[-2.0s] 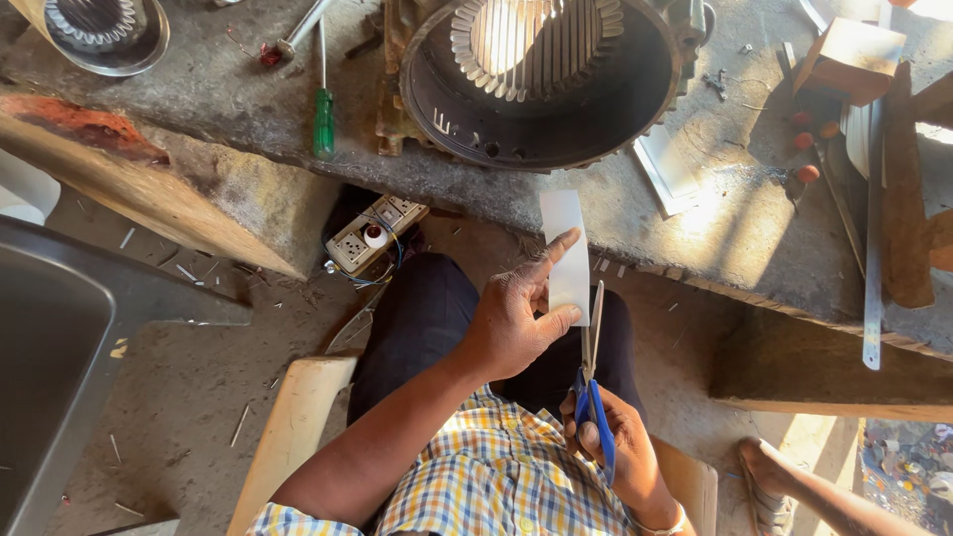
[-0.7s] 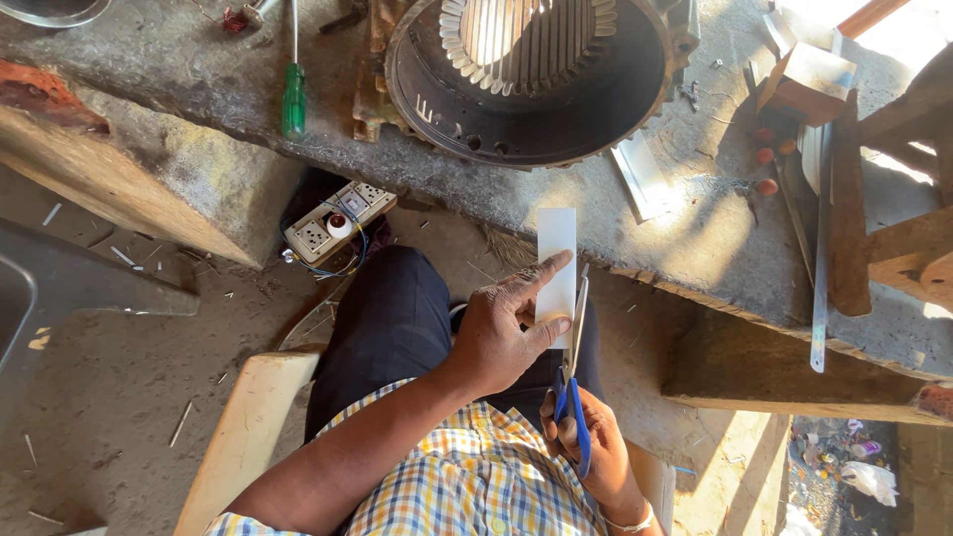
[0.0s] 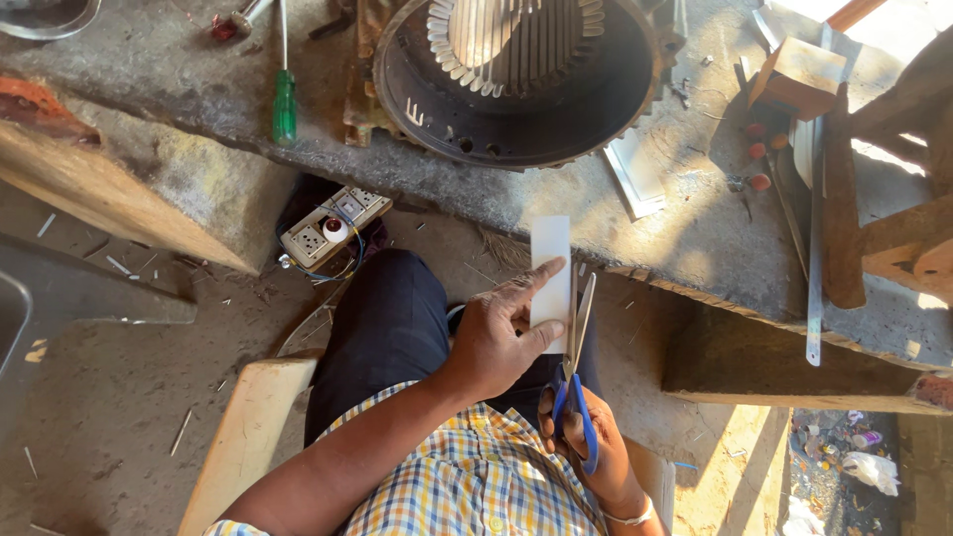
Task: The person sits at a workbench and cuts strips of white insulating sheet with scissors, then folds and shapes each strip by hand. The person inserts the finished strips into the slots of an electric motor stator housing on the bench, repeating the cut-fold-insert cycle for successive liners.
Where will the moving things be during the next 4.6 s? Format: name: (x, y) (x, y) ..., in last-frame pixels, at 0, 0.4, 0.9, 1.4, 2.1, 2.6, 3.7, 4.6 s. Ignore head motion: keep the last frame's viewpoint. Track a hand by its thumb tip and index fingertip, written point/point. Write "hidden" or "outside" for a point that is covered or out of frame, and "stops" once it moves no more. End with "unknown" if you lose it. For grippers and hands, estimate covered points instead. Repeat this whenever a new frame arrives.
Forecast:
white insulating strip: (549, 283) (554, 289) (552, 287) (546, 296) (538, 294) (485, 280) (575, 379) (598, 383)
blue-handled scissors: (573, 380) (564, 381) (556, 377) (556, 361) (570, 338) (660, 201) (665, 210) (665, 210)
left hand: (558, 326)/(562, 259) (559, 321)/(561, 292) (557, 317)/(561, 289) (540, 326)/(556, 293) (535, 318)/(546, 293) (478, 297)/(496, 260) (594, 324)/(598, 313) (608, 335)/(609, 323)
right hand: (571, 414)/(544, 406) (578, 429)/(534, 404) (565, 415)/(535, 403) (534, 401)/(564, 360) (559, 371)/(597, 331) (663, 240)/(697, 210) (601, 341)/(600, 328) (614, 342)/(611, 332)

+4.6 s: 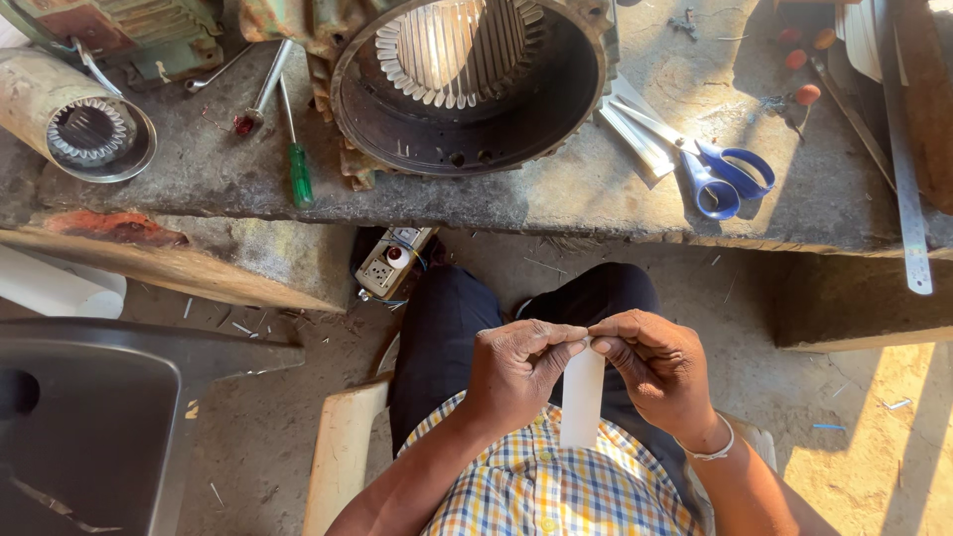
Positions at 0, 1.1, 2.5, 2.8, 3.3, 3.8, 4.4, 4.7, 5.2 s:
white insulating strip: (582, 395) (583, 373) (614, 372) (597, 363) (562, 339) (556, 335) (518, 323) (562, 301) (559, 360)
left hand: (581, 343)/(582, 328) (584, 339)/(582, 336) (578, 347)/(579, 337) (569, 348)/(570, 342) (551, 340)/(551, 336) (547, 335)/(545, 331) (489, 306)/(484, 302) (503, 312)/(502, 308) (542, 328)/(543, 318)
right hand: (598, 345)/(592, 335) (602, 343)/(603, 331) (653, 362)/(635, 357) (623, 353)/(609, 345) (580, 330)/(572, 324) (587, 336)/(577, 334) (601, 328)/(600, 292) (597, 305)/(591, 288) (570, 332)/(567, 323)

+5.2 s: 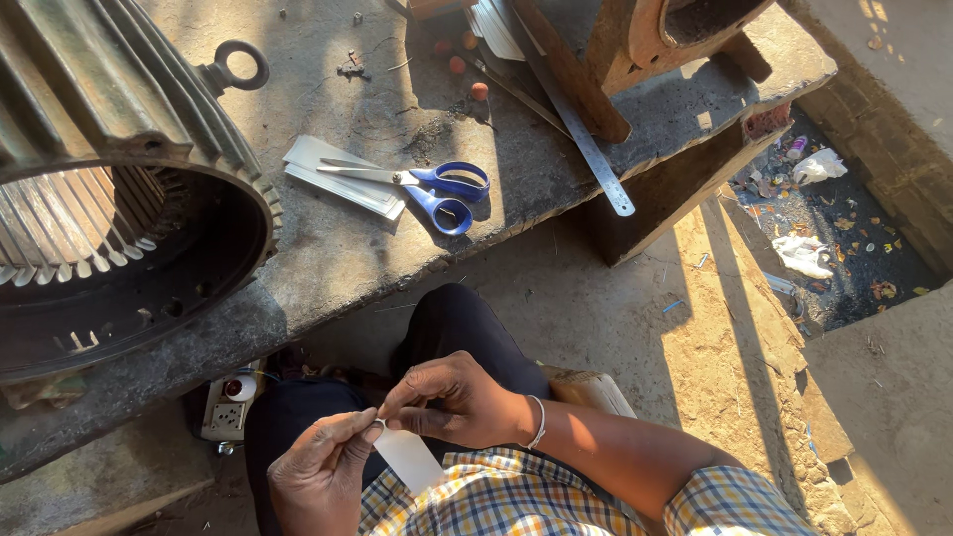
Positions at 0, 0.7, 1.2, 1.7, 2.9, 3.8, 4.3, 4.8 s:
white insulating strip: (407, 457) (430, 477) (428, 480) (415, 498) (395, 483) (395, 485) (392, 487) (362, 461)
left hand: (374, 426)/(372, 411) (386, 437)/(378, 423) (398, 449)/(388, 435) (390, 466)/(388, 453) (385, 455)/(377, 457) (389, 465)/(390, 465) (389, 465)/(389, 469) (364, 461)/(361, 465)
right hand: (395, 424)/(383, 417) (408, 431)/(396, 419) (418, 427)/(408, 422) (412, 451)/(407, 445) (400, 445)/(396, 447) (408, 467)/(402, 462) (405, 468)/(400, 461) (367, 453)/(367, 446)

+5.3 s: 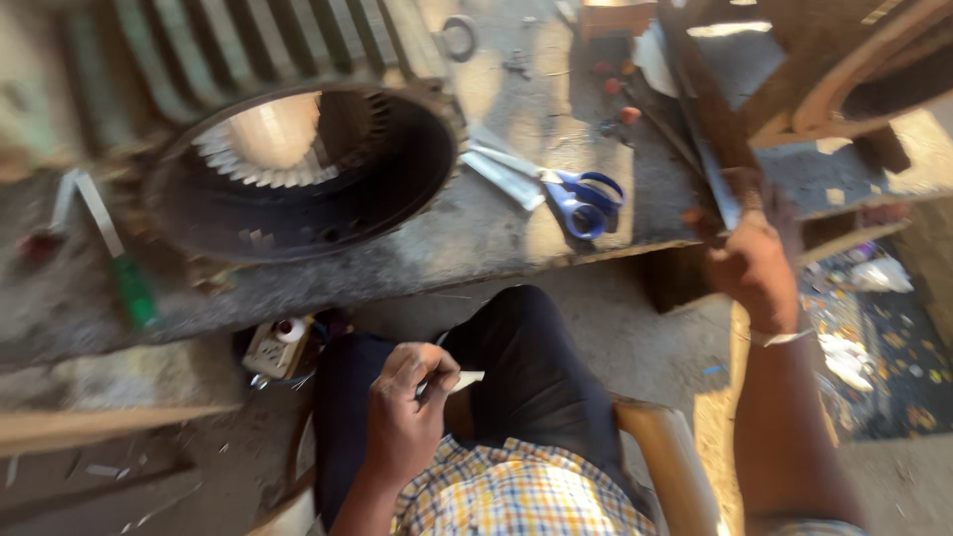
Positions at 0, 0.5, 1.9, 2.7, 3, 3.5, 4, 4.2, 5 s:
white insulating strip: (463, 381) (129, 268) (147, 212) (286, 443) (390, 458) (371, 430) (343, 485) (312, 476) (303, 401)
long steel ruler: (703, 141) (703, 141) (703, 141) (720, 111) (701, 123) (417, 340) (414, 420) (416, 422) (649, 245)
left hand: (452, 369)/(447, 368) outside/(17, 274) (72, 235)/(64, 231) (260, 440)/(252, 434) (373, 439)/(372, 433) (330, 438)/(328, 431) (236, 430)/(233, 426) (256, 410)/(251, 407) (323, 411)/(316, 425)
right hand: (684, 211)/(719, 176) (521, 162)/(547, 72) (492, 121)/(495, 84) (746, 214)/(759, 185) (733, 306)/(735, 303) (631, 415)/(666, 406) (731, 234)/(766, 208) (708, 229)/(755, 196) (573, 304)/(576, 289)

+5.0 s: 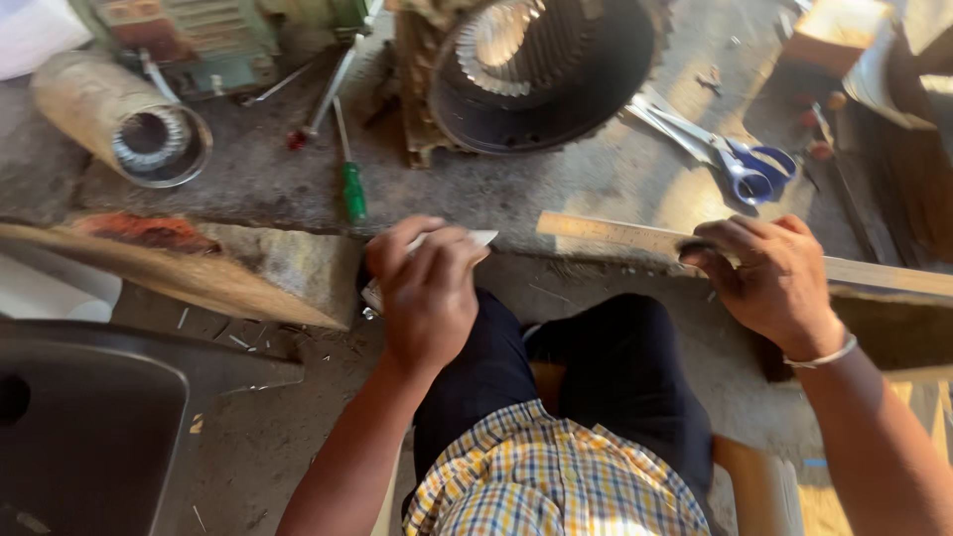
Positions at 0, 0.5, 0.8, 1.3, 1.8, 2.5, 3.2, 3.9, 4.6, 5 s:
white insulating strip: (469, 238) (417, 192) (454, 174) (467, 168) (450, 136) (505, 164) (505, 163) (516, 161) stops
long steel ruler: (774, 261) (706, 179) (661, 147) (665, 182) (721, 169) (723, 173) (691, 165) (694, 150) (722, 180) (744, 175)
left hand: (478, 253)/(474, 256) (471, 218)/(468, 212) (488, 206)/(480, 208) (504, 193)/(501, 189) (497, 149)/(494, 139) (553, 181)/(550, 175) (538, 199)/(554, 173) (544, 199)/(564, 171) (545, 207)/(541, 179) (497, 186)/(510, 176)
right hand: (692, 253)/(698, 240) (647, 181)/(654, 177) (637, 150)/(641, 148) (660, 182)/(664, 169) (644, 167)/(653, 169) (634, 166)/(634, 161) (567, 167)/(555, 149) (575, 136)/(568, 124) (583, 174)/(566, 159) (605, 149)/(589, 137)

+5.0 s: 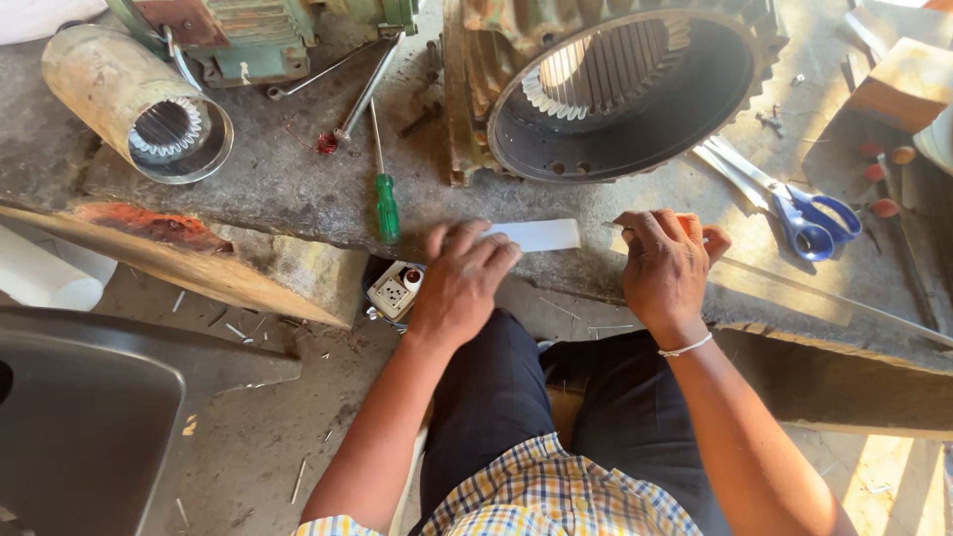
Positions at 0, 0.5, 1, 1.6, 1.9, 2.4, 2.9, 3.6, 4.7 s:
white insulating strip: (529, 235) (535, 249) (532, 243) (535, 246) (519, 256) (520, 348) (533, 356) (515, 308) hidden
long steel ruler: (797, 289) (786, 291) (780, 289) (783, 282) (776, 291) (695, 263) stops
left hand: (504, 264)/(519, 254) (591, 313)/(589, 270) (559, 291)/(592, 264) (569, 294)/(569, 259) (557, 301)/(563, 270) (499, 321)/(498, 315) (514, 361)/(512, 322) (480, 331)/(480, 293) (505, 344)/(513, 325)
right hand: (635, 238)/(618, 223) (612, 254)/(597, 232) (598, 246)/(587, 223) (605, 258)/(588, 233) (598, 288)/(583, 264) (518, 290)/(509, 277) (516, 388)/(510, 344) (497, 316)/(513, 282) (554, 125)/(564, 123)

